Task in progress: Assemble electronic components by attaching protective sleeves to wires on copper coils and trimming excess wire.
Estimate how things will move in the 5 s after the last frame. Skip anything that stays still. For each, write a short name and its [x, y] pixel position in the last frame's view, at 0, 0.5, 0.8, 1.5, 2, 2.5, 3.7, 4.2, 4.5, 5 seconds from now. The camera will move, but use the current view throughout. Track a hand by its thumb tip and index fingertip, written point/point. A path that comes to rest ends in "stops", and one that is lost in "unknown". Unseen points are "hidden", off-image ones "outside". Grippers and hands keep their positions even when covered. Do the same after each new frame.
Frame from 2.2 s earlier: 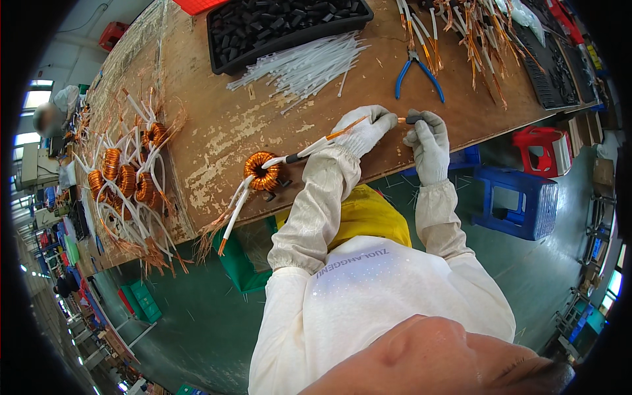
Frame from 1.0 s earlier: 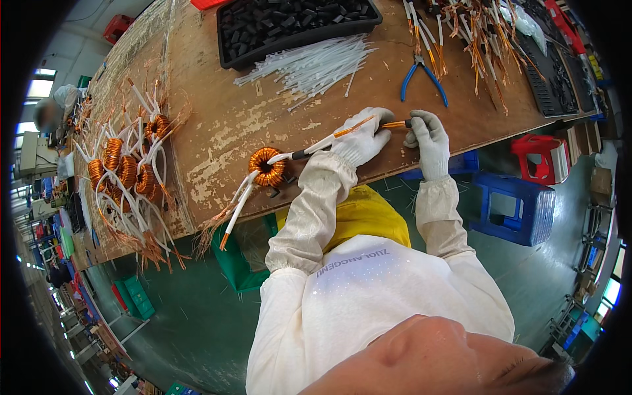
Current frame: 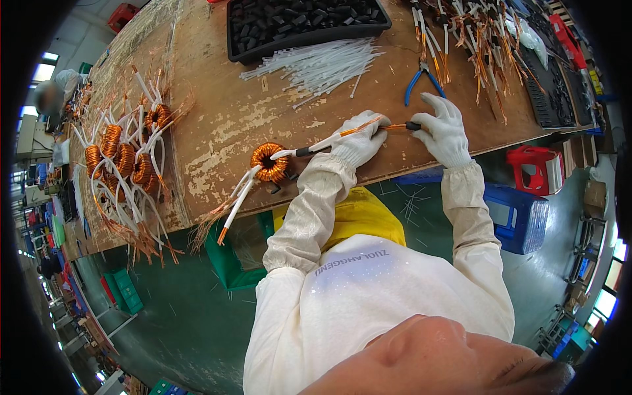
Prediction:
copper coil with white-sleeved wires: [270, 162] [269, 162] [269, 162] [269, 162] [266, 162] [268, 161] [262, 173] [279, 157] [286, 150] [286, 150]
black protective sleeve: [413, 125] [410, 127] [388, 129] [376, 128] [374, 127] [346, 134] [334, 142] [354, 124] stops
left hand: [384, 133]/[384, 125] [385, 133]/[385, 126] [380, 135]/[384, 121] [338, 140]/[333, 137] [332, 139]/[330, 130] [332, 141]/[332, 133] [293, 153]/[290, 147] [308, 124]/[302, 117] [316, 80]/[311, 78] [320, 77]/[310, 72]
right hand: [418, 132]/[417, 119] [412, 133]/[413, 120] [395, 138]/[392, 119] [382, 131]/[382, 120] [383, 132]/[383, 119] [357, 135]/[354, 125] [346, 143]/[340, 132] [370, 129]/[369, 121] [377, 126]/[378, 121] [377, 125]/[379, 120]

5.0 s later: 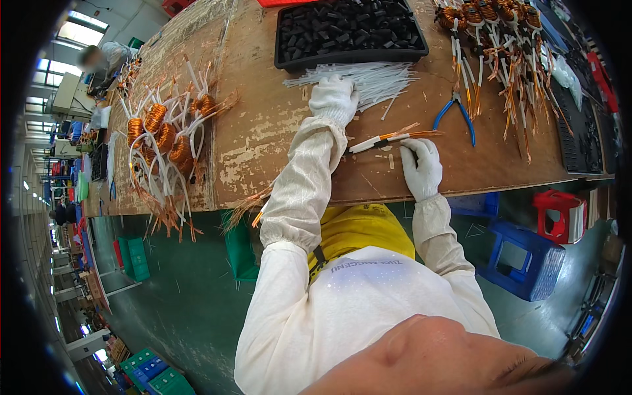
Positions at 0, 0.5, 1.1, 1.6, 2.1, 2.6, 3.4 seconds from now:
white zip tie: hidden hidden [378, 74] [367, 182] [365, 184] [361, 185] [365, 150]
left hand: [357, 95]/[349, 89] [357, 93]/[349, 89] [348, 106]/[347, 104] [353, 165]/[362, 162] [338, 181]/[343, 174] [350, 176]/[352, 171] [350, 144]/[352, 134]
right hand: [403, 148]/[405, 144] [403, 148]/[404, 143] [406, 152]/[408, 140] [382, 181]/[376, 177] [390, 183]/[386, 180] [370, 194]/[370, 187] [372, 157]/[371, 152]

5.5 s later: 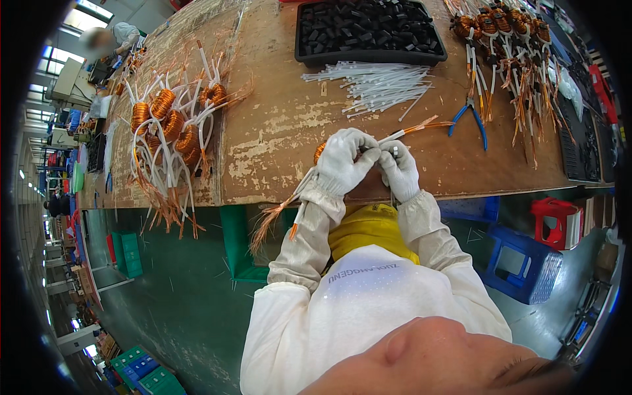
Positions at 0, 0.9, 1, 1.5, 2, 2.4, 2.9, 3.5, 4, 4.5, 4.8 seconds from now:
copper coil with white-sleeved wires: [332, 156] [330, 155] [331, 156] [331, 156] [326, 162] [326, 161] [325, 158] [341, 182] [341, 174] stops
black protective sleeve: hidden [397, 134] [397, 135] [397, 136] [393, 139] [393, 138] [392, 143] [404, 141] [405, 143] [386, 149] [389, 150]
white zip tie: [384, 151] [375, 153] [377, 158] [375, 156] [371, 160] [374, 172] [377, 171] [352, 133] [351, 129] [351, 128] [349, 124]
left hand: [371, 151]/[371, 146] [367, 170]/[369, 165] [374, 179]/[375, 175] [359, 161]/[365, 169] [362, 167]/[365, 179] [356, 190]/[342, 169] [333, 180]/[338, 148] [345, 155]/[339, 143] [375, 159]/[377, 148] [371, 160]/[373, 150] [377, 157]/[379, 144]
right hand: [380, 152]/[378, 151] [379, 155]/[374, 160] [380, 148]/[373, 151] [379, 150]/[371, 149] [372, 153]/[374, 149] [385, 163]/[385, 140] [388, 160]/[389, 140] [397, 161]/[394, 157] [410, 139]/[404, 137] [391, 149]/[383, 148] [394, 168]/[386, 172]

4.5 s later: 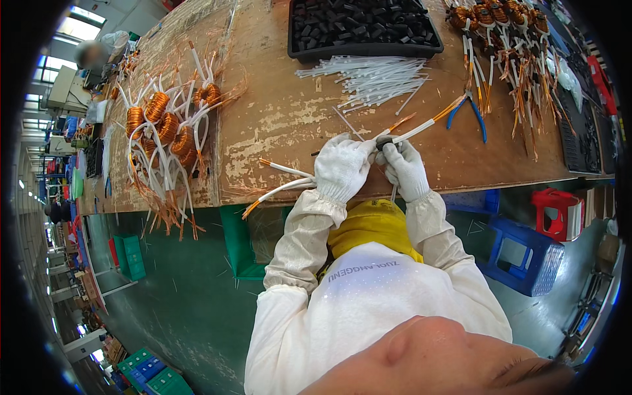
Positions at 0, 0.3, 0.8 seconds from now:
white zip tie: [394, 192] [398, 177] [390, 168]
right hand: [389, 144]/[380, 143] [392, 163]/[385, 167] [399, 173]/[389, 176]

